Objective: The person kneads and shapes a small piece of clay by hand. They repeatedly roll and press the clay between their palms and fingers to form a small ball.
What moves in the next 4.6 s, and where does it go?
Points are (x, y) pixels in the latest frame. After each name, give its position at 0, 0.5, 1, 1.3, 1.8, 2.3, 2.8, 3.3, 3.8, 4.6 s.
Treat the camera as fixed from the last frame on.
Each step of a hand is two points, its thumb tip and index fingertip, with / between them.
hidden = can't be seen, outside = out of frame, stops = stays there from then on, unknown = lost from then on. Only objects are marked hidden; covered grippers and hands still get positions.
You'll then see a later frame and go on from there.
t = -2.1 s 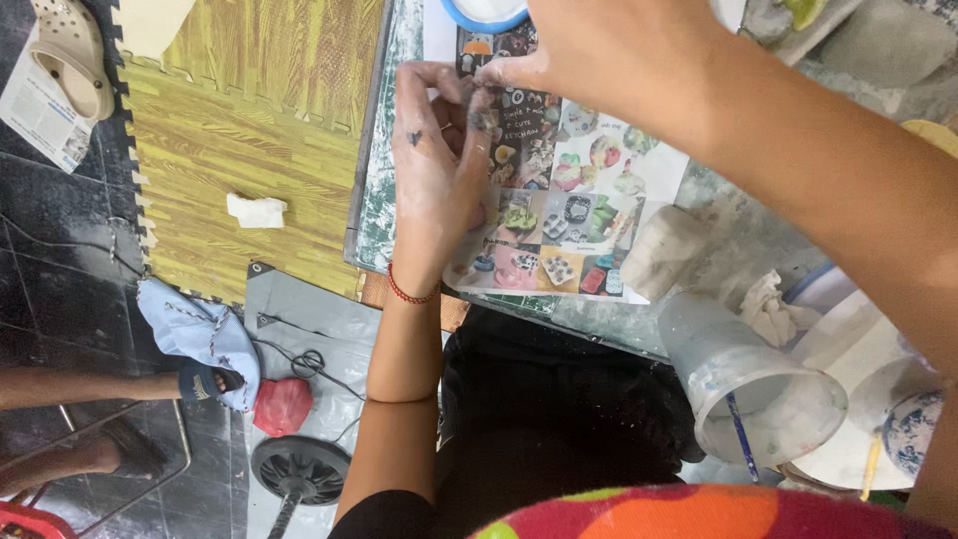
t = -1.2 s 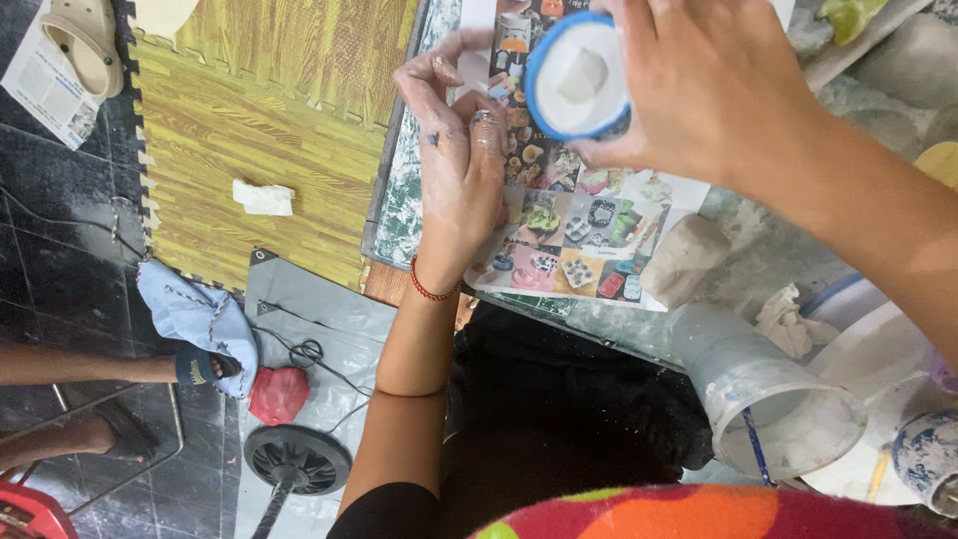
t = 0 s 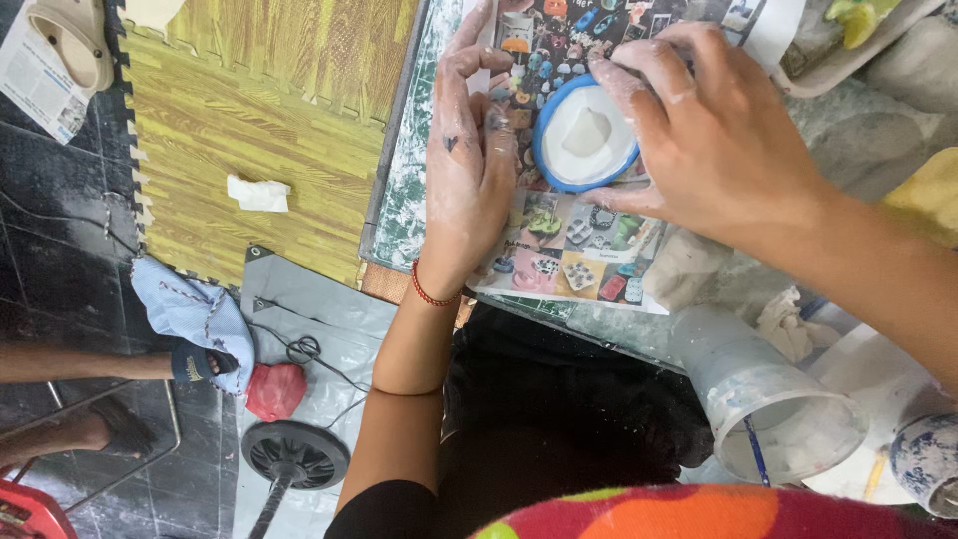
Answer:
clear plastic water cup: (769, 401) (769, 401) (769, 401) (769, 401) (769, 401) (769, 401) (769, 401) (769, 401) (787, 411) (846, 215)
blue paintbrush: (756, 449) (756, 449) (756, 449) (756, 449) (756, 449) (756, 449) (756, 449) (756, 449) (767, 451) (884, 265)
left hand: (499, 111)/(495, 50) (498, 116)/(524, 50) (526, 119)/(548, 72) (529, 123)/(547, 75) (525, 124)/(535, 91) (533, 116)/(520, 115) (525, 96)/(529, 78) (642, 350)/(766, 315) (729, 467)/(921, 435) (840, 281)/(949, 218)
right hand: (599, 198)/(608, 64) (591, 198)/(607, 66) (587, 197)/(606, 68) (601, 197)/(603, 76) (598, 198)/(604, 81) (603, 194)/(620, 73) (616, 203)/(622, 72) (832, 320)/(883, 251) (934, 501)/outside (957, 497)/outside

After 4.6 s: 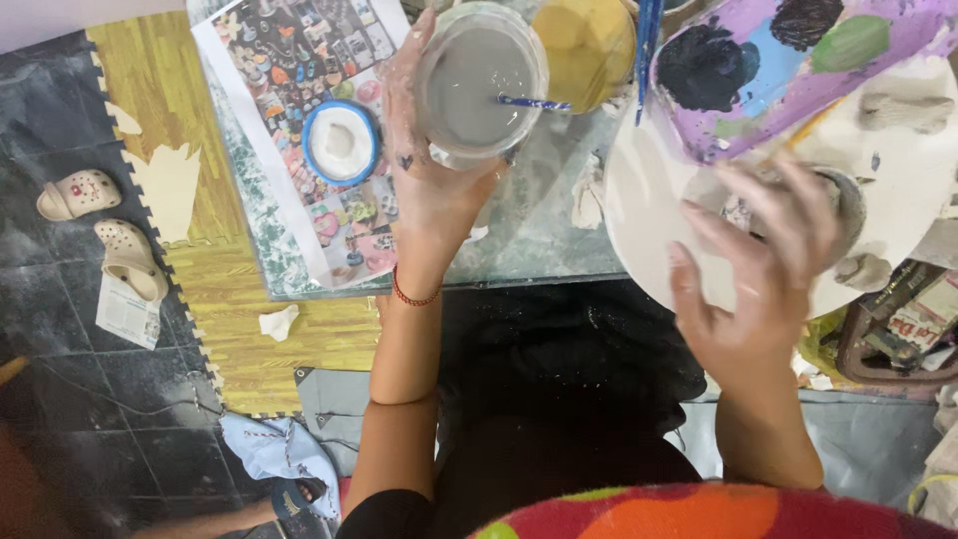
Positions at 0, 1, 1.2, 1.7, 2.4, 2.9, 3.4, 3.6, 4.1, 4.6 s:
clear plastic water cup: (479, 85) (432, 89) stops
blue paintbrush: (533, 103) (504, 100) stops
small piece of grey clay: (861, 271) (861, 271) (861, 271) (894, 258) (919, 281) (854, 256) (821, 199) (817, 186) hidden hidden
left hand: (512, 130)/(431, 45) (776, 267)/(820, 218) (782, 267)/(832, 211) (780, 251)/(837, 214) (863, 295)/(957, 252) (793, 246)/(853, 211) (743, 290)/(800, 205) (735, 285)/(794, 203) (612, 310)/(650, 292) (548, 396)/(546, 382)
right hand: (682, 243)/(702, 215) (880, 307)/(923, 289) (850, 313)/(909, 272) (855, 277)/(931, 243) (886, 288)/(956, 267) (864, 269)/(891, 267) (809, 227)/(835, 198) (814, 223)/(831, 191) (733, 304)/(767, 296) (597, 395)/(594, 382)

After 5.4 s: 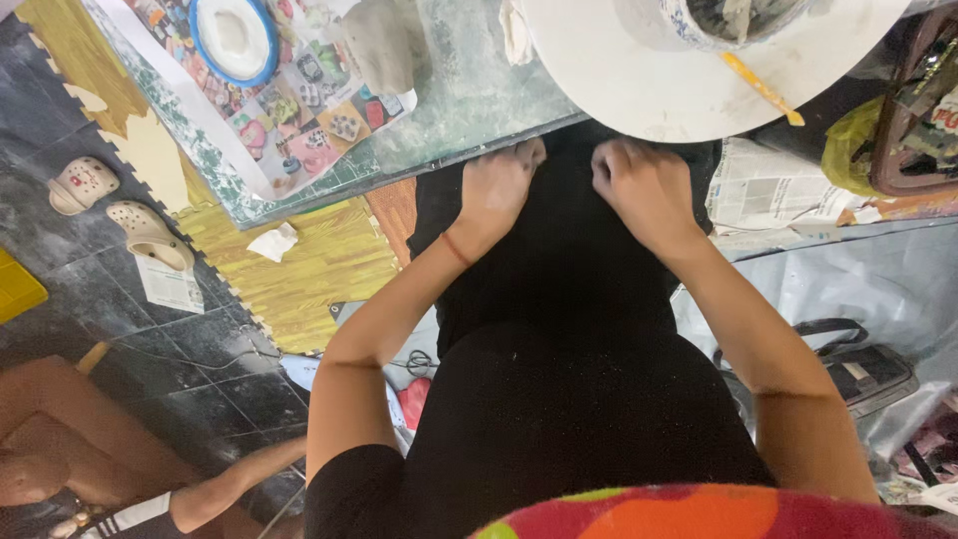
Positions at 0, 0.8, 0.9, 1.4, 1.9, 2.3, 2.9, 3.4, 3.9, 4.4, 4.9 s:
small piece of grey clay: hidden hidden hidden hidden outside outside outside outside outside outside (448, 66)
left hand: (539, 155)/(536, 156) (505, 166)/(509, 159) (509, 179)/(510, 178) (630, 137)/(636, 69) (755, 42)/outside outside outside outside (766, 6)/outside (582, 53)/outside (447, 81)/(448, 57)
right hand: (597, 168)/(604, 163) (595, 158)/(603, 155) (588, 172)/(596, 168) (738, 109)/(745, 84) outside outside outside outside (886, 22)/(869, 15) (631, 25)/(656, 7) (438, 75)/(458, 56)

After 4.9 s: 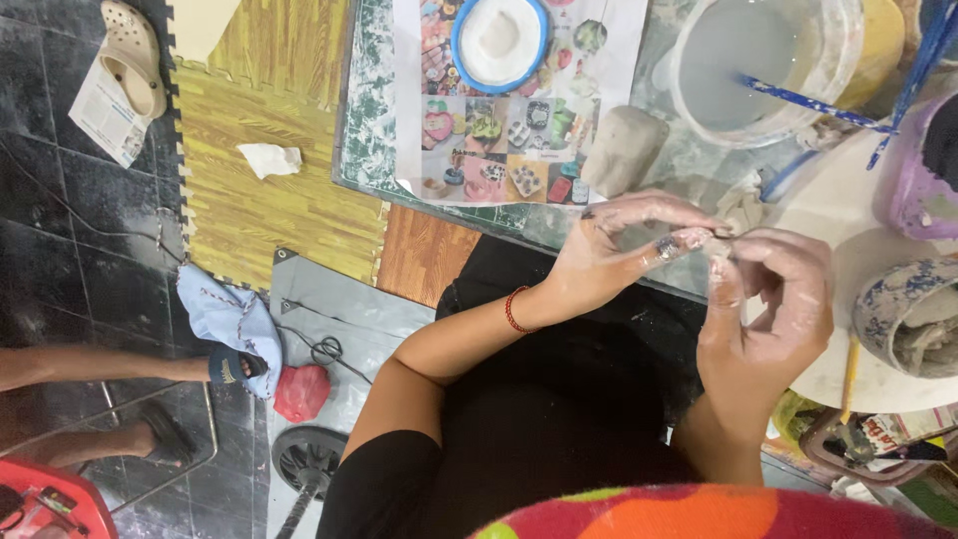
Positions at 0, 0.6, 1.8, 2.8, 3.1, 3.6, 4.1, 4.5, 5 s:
small piece of grey clay: (718, 246) (925, 353) outside outside (845, 396) hidden hidden hidden hidden
blue and white mug of clay scraps: (913, 317) (913, 317) outside outside stops
left hand: (695, 245)/(710, 229) (859, 339)/(899, 318) (929, 358)/outside outside (945, 347)/outside (772, 465)/(890, 373) outside (773, 476)/(940, 379) outside/(943, 462)
right hand: (720, 257)/(745, 255) (893, 360)/(903, 349) outside (956, 417)/outside (841, 394)/(897, 410) (697, 527)/(825, 442) (711, 491)/(932, 457) (639, 445)/(813, 378) (757, 420)/(944, 436)

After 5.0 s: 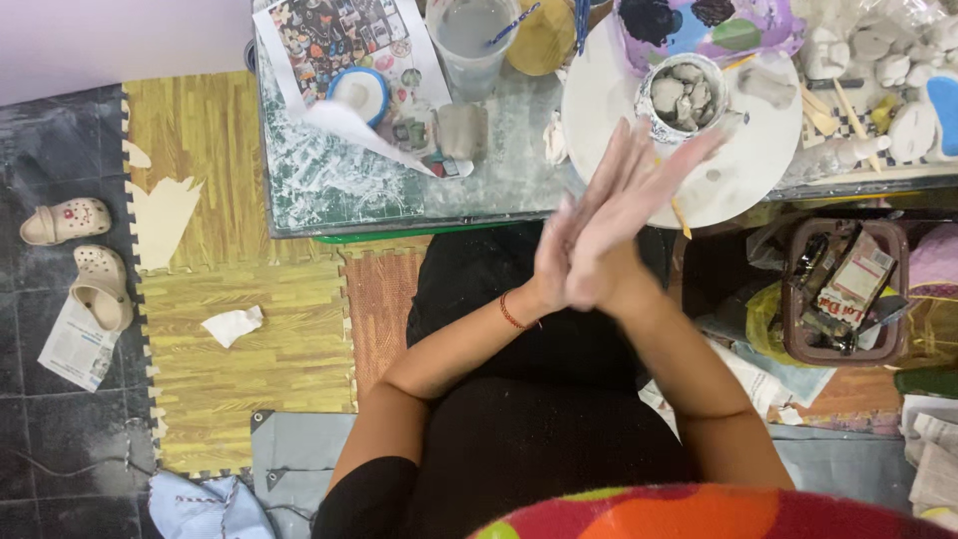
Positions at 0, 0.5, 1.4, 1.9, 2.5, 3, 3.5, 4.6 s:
small piece of grey clay: hidden hidden hidden (615, 240) (672, 272) (656, 248) (636, 234) (509, 198)
tiny grey clay scrap: hidden hidden hidden hidden hidden hidden (753, 164) (694, 157)
left hand: (560, 201)/(611, 133) (528, 186)/(581, 117) (590, 211)/(634, 154) (618, 187)/(649, 136) (668, 275)/(661, 277) (651, 252)/(665, 264) (634, 231)/(633, 264) (508, 200)/(531, 211)
right hand: (564, 211)/(636, 149) (567, 213)/(620, 123) (592, 256)/(676, 154) (608, 265)/(646, 226) (660, 267)/(690, 259) (659, 248)/(666, 253) (744, 177)/(744, 184) (545, 24)/(557, 34)

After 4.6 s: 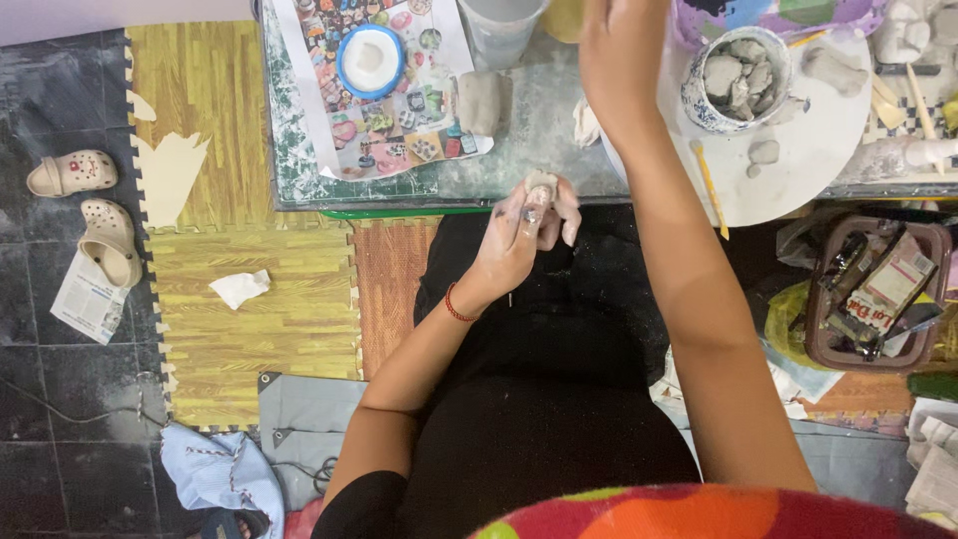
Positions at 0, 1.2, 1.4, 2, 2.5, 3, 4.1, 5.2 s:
blue paintbrush: hidden (718, 224) (743, 138) (527, 11) (527, 11) (527, 11) (527, 11) hidden
small piece of grey clay: (540, 186) (563, 197) (562, 192) (549, 184) (569, 215) (557, 209) (585, 225) (608, 219)
left hand: (539, 189)/(563, 201) (528, 192)/(597, 210) (538, 182)/(600, 195) (552, 194)/(568, 198) (557, 201)/(590, 199) (562, 208)/(577, 216) (538, 225)/(602, 164) (605, 232)/(597, 219)
right hand: outside (837, 258)/(873, 256) (830, 188)/(849, 153) (598, 103)/(592, 84) (570, 205)/(546, 187) (663, 192)/(631, 171) (558, 235)/(586, 201) (649, 255)/(615, 189)

